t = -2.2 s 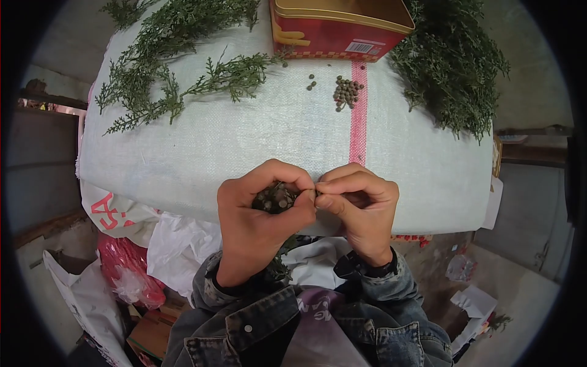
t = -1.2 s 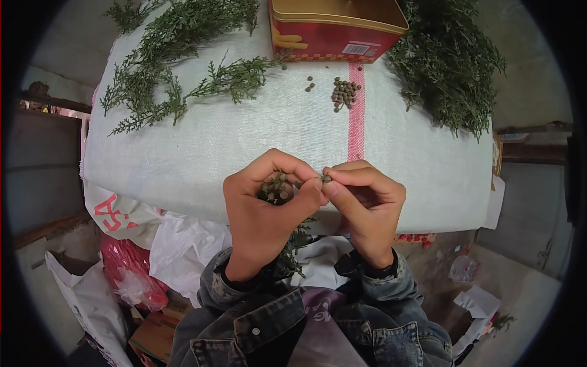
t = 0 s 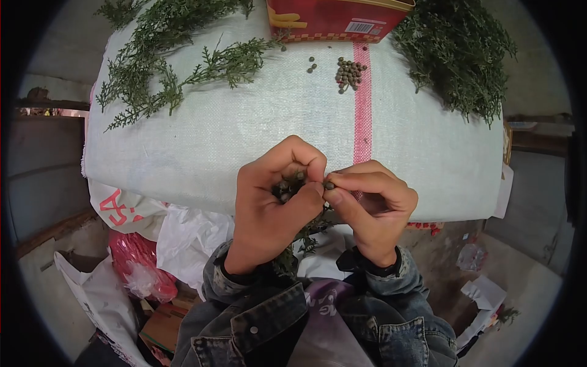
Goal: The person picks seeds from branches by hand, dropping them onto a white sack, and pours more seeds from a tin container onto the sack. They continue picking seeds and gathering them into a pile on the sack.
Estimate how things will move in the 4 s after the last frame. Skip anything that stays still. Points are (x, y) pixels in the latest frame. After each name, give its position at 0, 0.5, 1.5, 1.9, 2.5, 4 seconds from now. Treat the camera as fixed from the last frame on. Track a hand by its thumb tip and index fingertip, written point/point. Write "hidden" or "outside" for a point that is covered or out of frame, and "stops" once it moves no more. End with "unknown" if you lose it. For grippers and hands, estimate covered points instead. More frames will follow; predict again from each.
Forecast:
bunch of cypress sprigs with seeds: (291, 193) (296, 193) (423, 174) hidden hidden hidden
left hand: (320, 187)/(315, 182) (324, 184)/(319, 181) (367, 221)/(315, 116) (353, 237)/(363, 181) (328, 238)/(345, 217) (252, 141)/(223, 102)
right hand: (326, 198)/(334, 176) (332, 200)/(338, 180) (417, 198)/(433, 109) unknown

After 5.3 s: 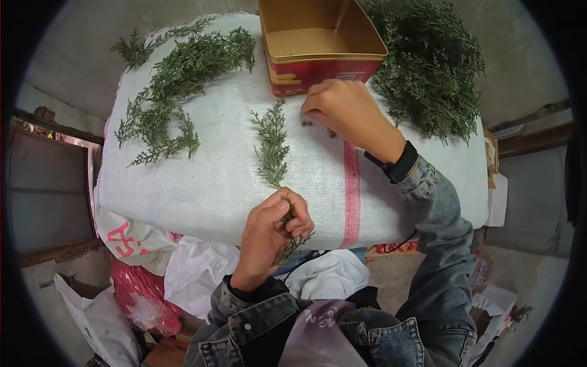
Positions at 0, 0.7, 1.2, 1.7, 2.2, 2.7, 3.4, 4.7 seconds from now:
small bunch of cypress sprigs: (291, 229) (293, 232) (291, 241) (278, 233) stops
small round seed: hidden (306, 105) (305, 205) (304, 211) (307, 210) (307, 208) (306, 210) (303, 211)
left hand: (287, 201)/(291, 216) (286, 205)/(287, 205) (284, 215)/(283, 208) (289, 216)/(285, 211) (298, 213)/(291, 207) (298, 212)/(294, 205) (299, 216)/(294, 206) (292, 207)/(290, 206)
right hand: (315, 112)/(314, 108) (318, 107)/(315, 99) (311, 211)/(305, 196) (313, 217)/(308, 201) (314, 216)/(310, 201) (316, 213)/(313, 201) (314, 215)/(312, 203) (310, 215)/(308, 200)

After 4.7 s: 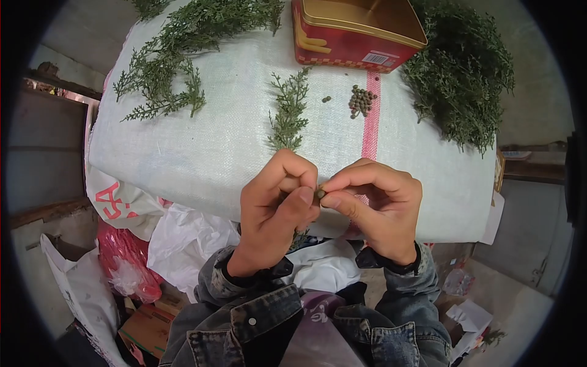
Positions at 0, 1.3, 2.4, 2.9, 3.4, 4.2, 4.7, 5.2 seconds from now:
small bunch of cypress sprigs: (293, 216) (253, 190) (263, 207) (258, 211) (280, 232) (290, 209) (314, 223) (314, 227)
green cypress sprig: (289, 110) (290, 132) (297, 149) stops
small round seed: (328, 98) (328, 98) (328, 98) (328, 98) (328, 98) (374, 174) (344, 202) (350, 204)
left hand: (310, 189)/(306, 187) (281, 158)/(272, 144) (297, 181)/(301, 150) (273, 184)/(294, 172) (288, 197)/(314, 204) (293, 189)/(299, 200) (337, 205)/(336, 207) (336, 210)/(337, 203)
right hand: (328, 201)/(329, 183) (312, 178)/(312, 147) (330, 231)/(336, 224) (335, 237)/(321, 209) (337, 100)/(329, 88) (379, 180)/(374, 165) (354, 207)/(349, 189) (357, 208)/(352, 192)

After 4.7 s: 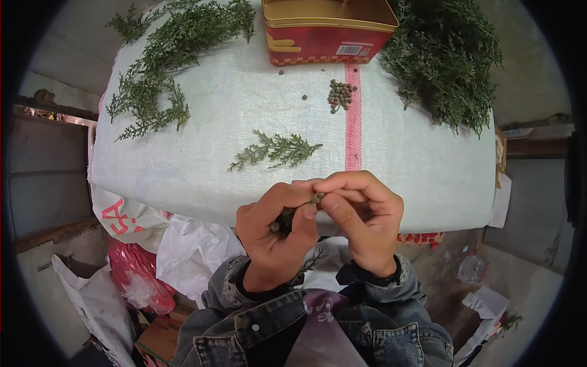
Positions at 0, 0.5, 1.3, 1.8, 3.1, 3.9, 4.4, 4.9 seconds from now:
small bunch of cypress sprigs: (286, 220) (290, 225) (289, 222) (290, 223) (199, 200) (248, 209) (232, 202) (224, 209)
green cypress sprig: (277, 150) (277, 150) (277, 150) (277, 150) (239, 164) (273, 231) (266, 235) (256, 253)
small round seed: (305, 97) (305, 97) (305, 97) (305, 97) (305, 97) (305, 97) (302, 94) (278, 146)
left hand: (308, 201)/(308, 203) (312, 207)/(311, 199) (311, 204)/(311, 197) (311, 206)/(309, 199) (228, 183)/(213, 186) (256, 185)/(264, 181) (225, 172)/(241, 173) (238, 184)/(243, 188)
right hand: (327, 202)/(320, 184) (329, 203)/(324, 187) (322, 200)/(318, 183) (323, 200)/(317, 186) (267, 168)/(253, 149) (281, 197)/(270, 176) (313, 99)/(308, 90) (282, 148)/(277, 138)

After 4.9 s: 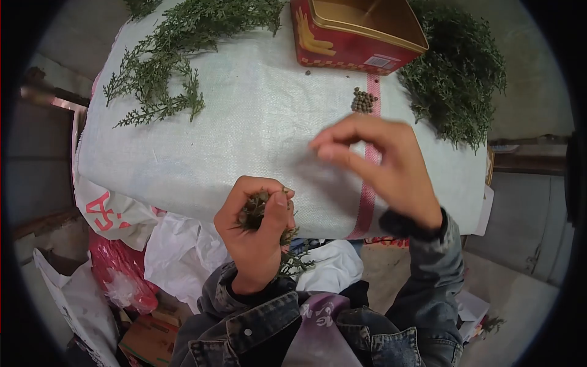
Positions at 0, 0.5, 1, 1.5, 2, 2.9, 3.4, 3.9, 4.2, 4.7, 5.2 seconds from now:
small bunch of cypress sprigs: (261, 216) (291, 221) (307, 212) (313, 213) (310, 209) (305, 204) (433, 174) hidden hidden hidden hidden
green cypress sprig: (292, 261) (319, 264) (329, 258) (335, 261) (328, 259) (332, 252) hidden hidden hidden hidden hidden
forked cypress branch: (163, 101) (163, 101) (163, 101) (163, 101) (163, 101) (163, 101) (163, 101) (163, 101) (163, 101) (153, 92) (207, 116)
small round seed: (315, 150) (329, 196) (342, 188) (345, 198) (341, 196) hidden hidden hidden hidden hidden hidden
left hand: (280, 189)/(282, 193) (318, 200)/(314, 200) (335, 191)/(333, 190) (334, 199)/(332, 193) (335, 197)/(331, 191) (326, 189)/(319, 183) (359, 199)/(328, 161) (274, 193)/(283, 190) (268, 174)/(274, 171) (261, 170)/(263, 165) (234, 176)/(222, 158)
right hand: (329, 154)/(323, 143) (340, 201)/(331, 185) (351, 196)/(348, 180) (351, 200)/(350, 186) (348, 200)/(345, 186) (335, 218)/(348, 157) (424, 193)/(446, 126) (484, 86)/(503, 65) (421, 62)/(425, 34) (184, 101)/(177, 54) (263, 142)/(226, 80)

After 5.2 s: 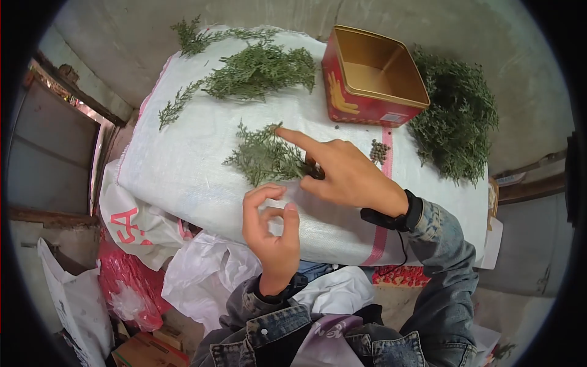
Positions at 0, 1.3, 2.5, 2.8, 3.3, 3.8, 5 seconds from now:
forked cypress branch: (266, 156) (284, 160) stops
thin cypress sprig: hidden (399, 219) (392, 202) stops
short cypress sprig: hidden (335, 227) (355, 232) stops
small round seed: hidden hidden hidden (380, 163) (383, 173) (387, 219) (380, 208)
left hand: (288, 202)/(281, 188) (313, 192)/(330, 195) (353, 205)/(356, 200) (356, 200)/(360, 196) (352, 205)/(353, 202) (378, 228)/(370, 217) (370, 213)/(365, 207)
right hand: (310, 179)/(285, 131) (388, 240)/(394, 195) (388, 169)/(390, 164) (387, 166)/(390, 161) (390, 180)/(390, 175) (391, 224)/(387, 211) (385, 211)/(375, 203)

